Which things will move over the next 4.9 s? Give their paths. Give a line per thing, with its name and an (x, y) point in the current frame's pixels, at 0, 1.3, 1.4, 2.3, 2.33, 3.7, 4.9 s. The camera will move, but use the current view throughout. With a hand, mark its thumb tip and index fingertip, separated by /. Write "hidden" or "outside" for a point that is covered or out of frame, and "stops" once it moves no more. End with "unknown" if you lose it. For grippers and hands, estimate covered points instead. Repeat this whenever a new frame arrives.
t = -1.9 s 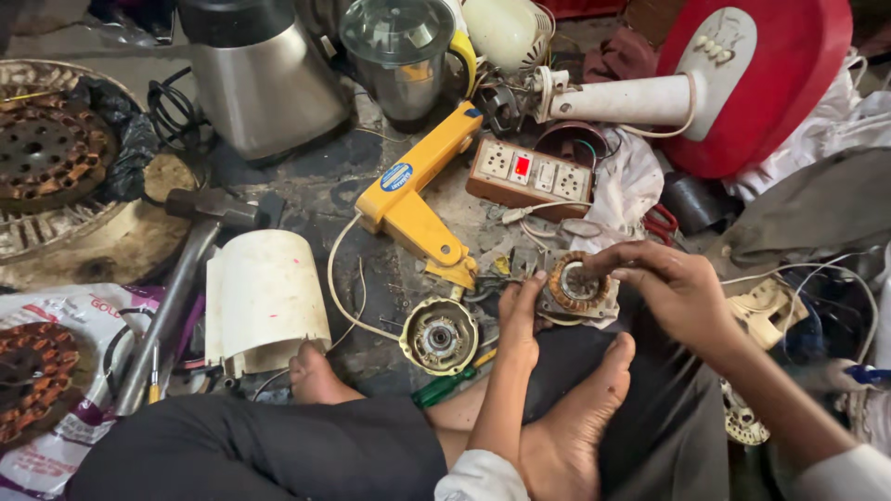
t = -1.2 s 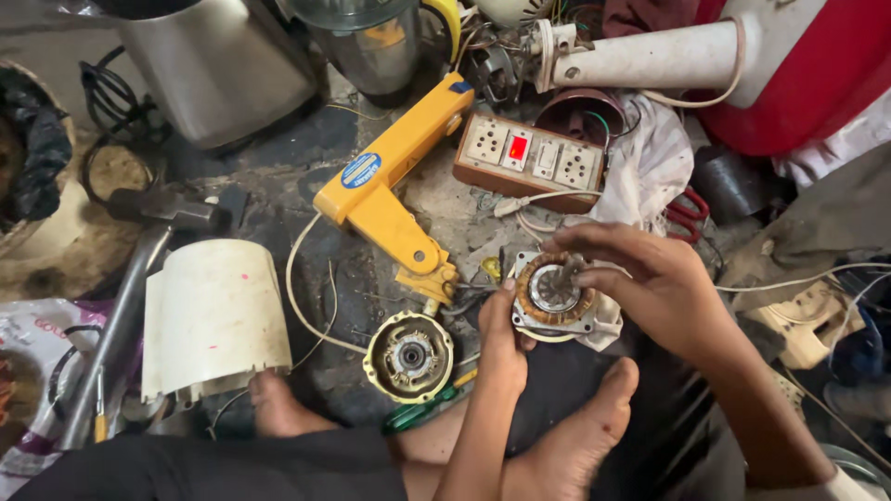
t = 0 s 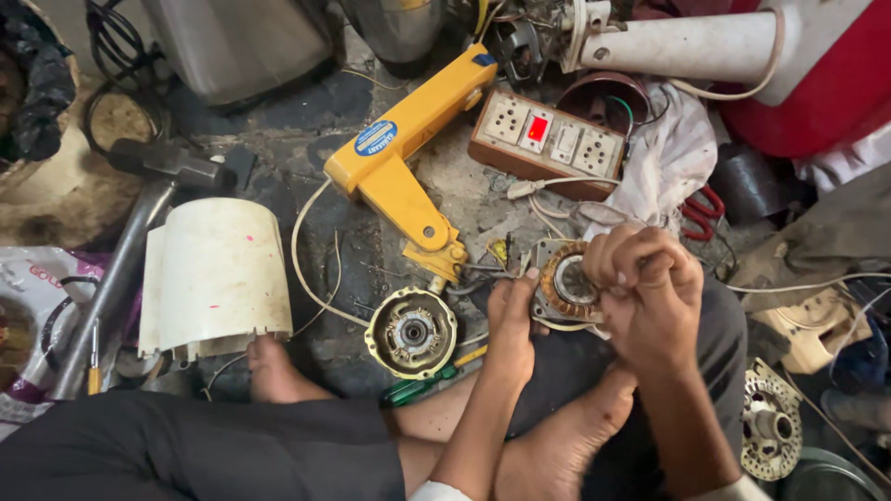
copper-wound motor stator in metal housing: (572, 285) (564, 260) (564, 263) (544, 269) (542, 271) (577, 265) (569, 261)
steel rotor with shaft: (583, 278) (570, 254) (567, 258) (658, 297) (655, 298) (586, 259) (572, 255)
left hand: (529, 272)/(534, 288) (523, 256)/(535, 259) (524, 258)/(533, 264) (500, 264)/(511, 265) (497, 267)/(508, 268) (533, 251)/(539, 257) (526, 243)/(531, 250)
right hand: (670, 263)/(628, 289) (605, 239)/(601, 225) (601, 239)/(593, 235) (805, 275)/(804, 274) (802, 278)/(800, 275) (669, 242)/(655, 241) (609, 250)/(600, 241)

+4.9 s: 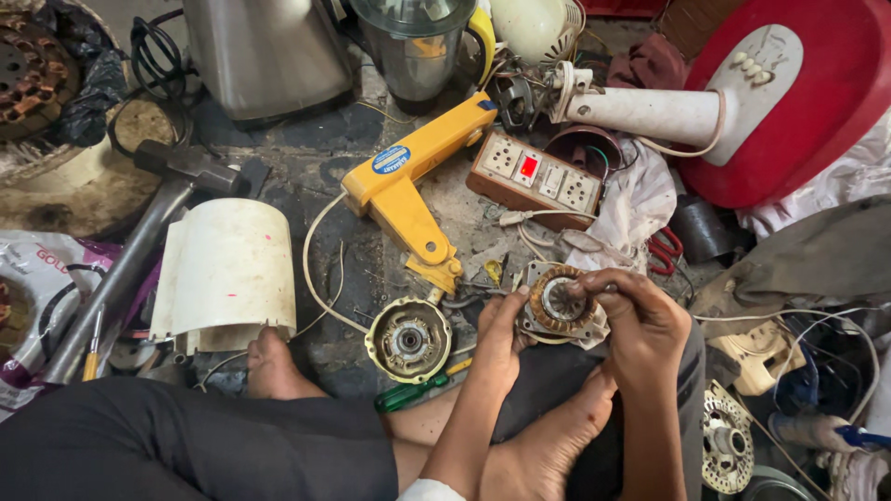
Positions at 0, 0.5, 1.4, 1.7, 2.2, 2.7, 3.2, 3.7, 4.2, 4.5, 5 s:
copper-wound motor stator in metal housing: (561, 305) (561, 305) (559, 303) (528, 295) (494, 326) (475, 367) (494, 400) (499, 452) (527, 405) (523, 361) (537, 316)
steel rotor with shaft: (568, 296) (568, 299) (561, 298) (527, 287) (478, 390) (468, 444) hidden hidden hidden (493, 438) (528, 381)
left hand: (522, 285)/(525, 293) (523, 282)/(521, 295) (522, 276)/(523, 286) (492, 279)/(513, 276) (447, 299)/(481, 296) (425, 330)/(487, 317) (441, 358)/(507, 348) (438, 406)/(495, 396) (447, 371)/(508, 357) (471, 327)/(510, 321) (493, 288)/(526, 287)
right hand: (602, 293)/(594, 284) (602, 303)/(596, 281) (563, 229)/(601, 164) (585, 273)/(567, 266) (504, 377)/(535, 292) (478, 439)/(541, 352) (527, 437)/(550, 389) (547, 461)/(547, 430) (581, 343)/(554, 338) (572, 342)/(567, 295) (518, 466)/(538, 447)

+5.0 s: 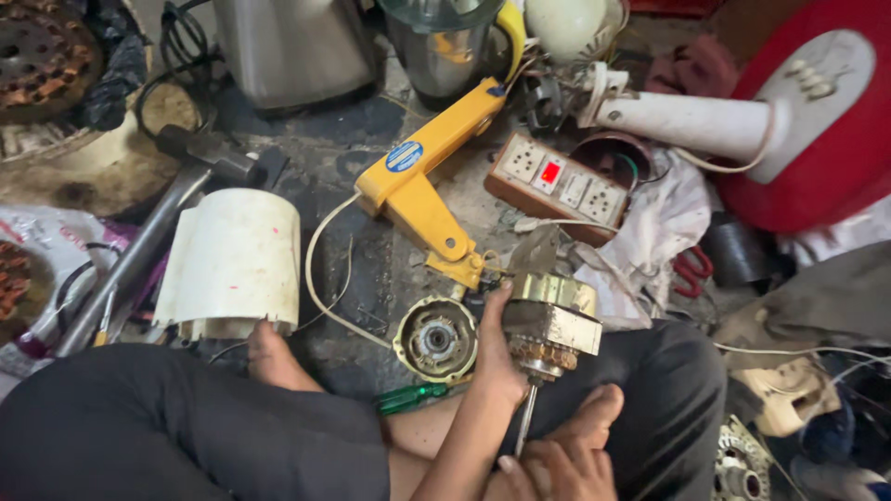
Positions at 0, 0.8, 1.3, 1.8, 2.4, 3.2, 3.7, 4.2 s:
copper-wound motor stator in metal housing: (550, 320) (559, 311) (555, 312) (552, 310) (555, 321) (546, 311) (575, 309) (565, 319)
steel rotor with shaft: (535, 385) (585, 357) (579, 355) (580, 346) (577, 354) (576, 331) (608, 330) (608, 328)
left hand: (507, 287)/(541, 289) (507, 286)/(557, 280) (502, 263)/(557, 260) (500, 257)/(556, 249) (507, 262)/(569, 268) (491, 263)/(547, 246) (536, 281)/(553, 285) (524, 279)/(559, 280)
right hand: (517, 467)/(539, 451) (604, 400)/(617, 388) (595, 404)/(601, 395) (594, 392)/(602, 372) (578, 396)/(588, 385) (582, 362)/(615, 325) (564, 346)/(611, 285) (555, 340)/(589, 294)

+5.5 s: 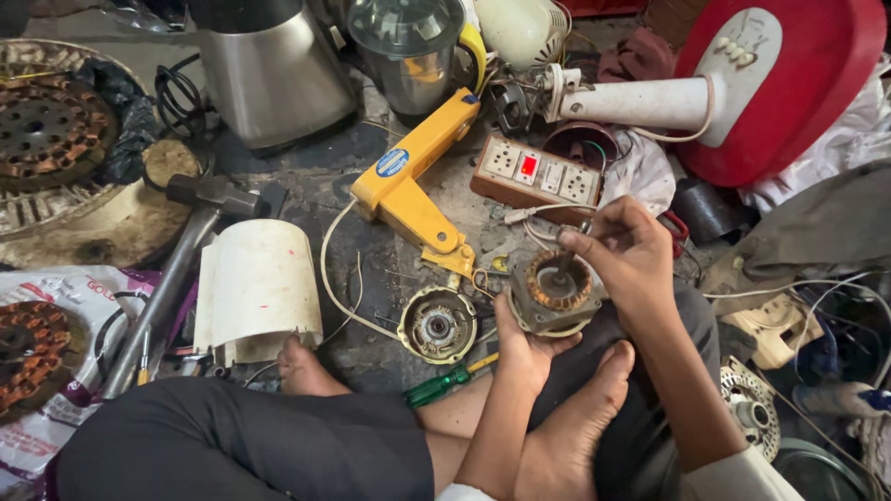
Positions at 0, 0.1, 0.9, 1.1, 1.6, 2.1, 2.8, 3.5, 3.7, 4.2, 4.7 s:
right hand: (568, 241)/(592, 225) (571, 243)/(592, 213) (587, 255)/(577, 215) (588, 247)/(582, 233) (586, 258)/(596, 194) (554, 258)/(596, 235) (580, 246)/(593, 232) (587, 265)/(572, 243) (577, 261)/(571, 241) (592, 264)/(592, 230) (563, 262)/(575, 226)

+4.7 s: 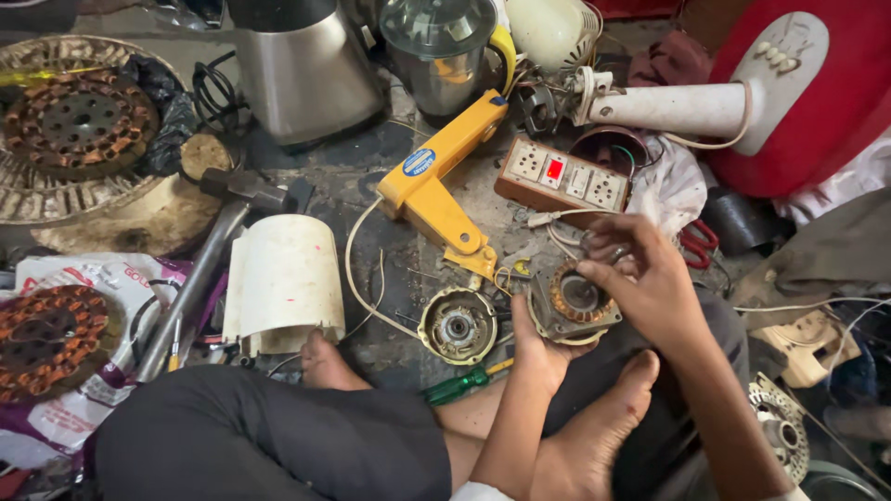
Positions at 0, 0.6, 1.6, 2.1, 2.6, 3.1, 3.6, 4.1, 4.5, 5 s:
left hand: (516, 284)/(572, 275) (518, 286)/(573, 275) (515, 288)/(569, 276) (513, 289)/(570, 281) (514, 291)/(570, 281) (515, 293)/(567, 283) (515, 306)/(567, 293) (510, 290)/(563, 280) stops
right hand: (587, 268)/(601, 232) (634, 269)/(608, 253) (584, 276)/(573, 258) (591, 289)/(620, 229) (601, 274)/(589, 252) (601, 276)/(609, 221) (606, 277)/(595, 263) (568, 278)/(632, 241) (612, 280)/(648, 240) (587, 262)/(607, 249)

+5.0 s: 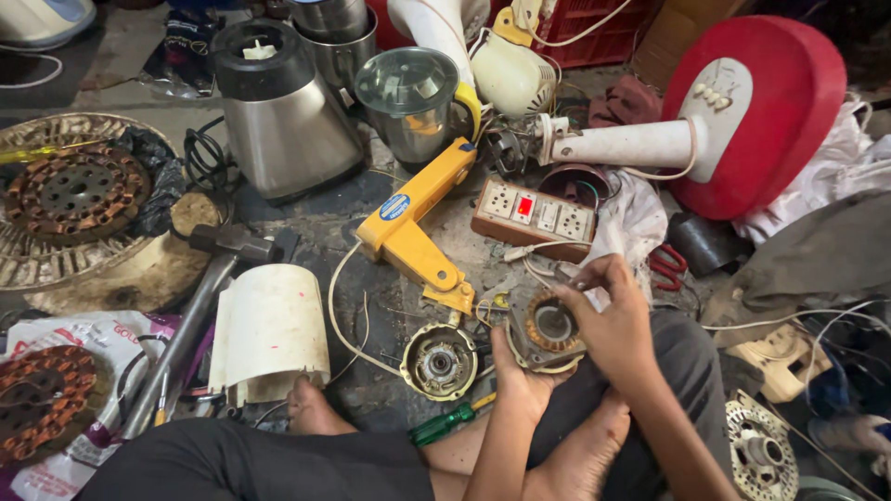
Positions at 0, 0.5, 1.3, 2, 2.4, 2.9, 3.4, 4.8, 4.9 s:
copper-wound motor stator in metal housing: (548, 330) (550, 328) (552, 328) (552, 320) (561, 303) (559, 301) (554, 303) (518, 318) (517, 316)
steel rotor with shaft: (557, 319) (558, 316) (558, 313) (561, 309) (582, 284) (581, 278) (574, 280) (527, 306) (526, 304)
round metal motor end cover: (439, 362) (439, 362) (439, 362) (439, 362) (439, 362) (449, 353) (418, 355) (499, 267) (518, 254)
yellow fan stand arm: (411, 209) (411, 209) (411, 209) (411, 209) (411, 209) (411, 209) (411, 209) (437, 180) (443, 171)
left hand: (494, 320)/(544, 307) (493, 319)/(548, 304) (497, 317)/(549, 301) (503, 315)/(540, 302) (519, 312)/(541, 308) (442, 351)/(433, 344) (385, 346)/(368, 346) (499, 258)/(495, 234) (528, 253)/(516, 232)
right hand: (563, 293)/(582, 280) (573, 301)/(570, 284) (583, 295)/(596, 266) (547, 365)/(574, 284) (549, 334)/(578, 276) (549, 320)/(585, 273) (543, 326)/(576, 276) (511, 362)/(540, 279) (508, 362)/(543, 277)

